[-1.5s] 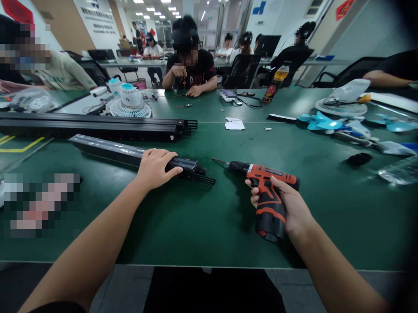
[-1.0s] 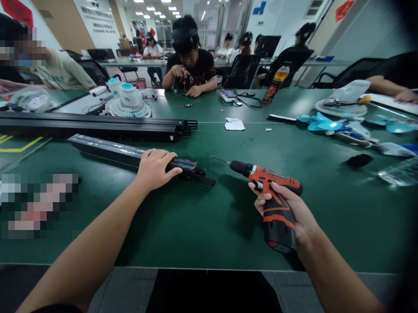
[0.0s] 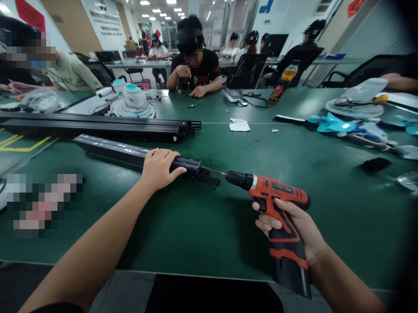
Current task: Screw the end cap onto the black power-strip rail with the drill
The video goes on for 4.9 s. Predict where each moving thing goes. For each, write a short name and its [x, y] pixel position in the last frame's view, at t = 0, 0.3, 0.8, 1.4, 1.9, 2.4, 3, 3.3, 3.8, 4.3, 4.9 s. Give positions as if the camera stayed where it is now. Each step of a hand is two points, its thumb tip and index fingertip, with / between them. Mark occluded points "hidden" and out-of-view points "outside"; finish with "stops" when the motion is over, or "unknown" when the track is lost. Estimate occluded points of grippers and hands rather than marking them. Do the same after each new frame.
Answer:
orange and black cordless drill: [279, 210] [279, 210] [278, 210] [278, 210] [278, 210] [279, 207] [279, 191] [275, 193] [272, 197] [276, 200] [272, 201]
right hand: [272, 201]/[259, 205] [271, 200]/[258, 204] [270, 200]/[257, 204] [270, 200]/[256, 205] [271, 201]/[256, 206] [276, 194]/[252, 201] [274, 176]/[253, 180] [272, 182]/[251, 188] [273, 181]/[250, 193] [269, 187]/[248, 187] [270, 185]/[252, 197]

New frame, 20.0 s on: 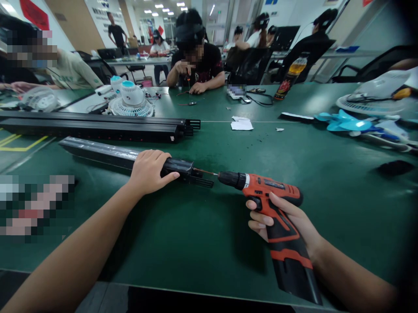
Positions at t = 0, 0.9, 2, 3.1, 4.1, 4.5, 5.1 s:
right hand: [266, 193]/[254, 205] [266, 193]/[254, 205] [266, 194]/[254, 205] [267, 198]/[245, 198] [268, 199]/[248, 201] stops

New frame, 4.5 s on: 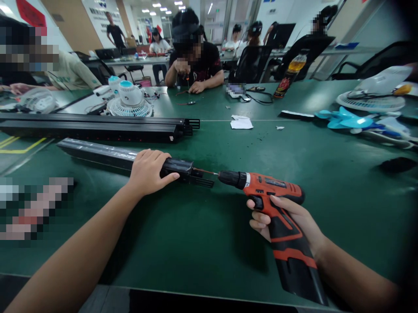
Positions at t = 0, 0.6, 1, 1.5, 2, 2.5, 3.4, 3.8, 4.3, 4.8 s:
orange and black cordless drill: [278, 210] [277, 210] [276, 210] [277, 210] [277, 209] [276, 209] [273, 202] stops
right hand: [268, 197]/[252, 203] [267, 197]/[251, 203] [266, 197]/[253, 202] [269, 197]/[246, 201] [270, 195]/[252, 204] [267, 190]/[250, 196] [268, 188]/[247, 191] [269, 189]/[247, 196] [267, 187]/[252, 193] [264, 192]/[245, 196]

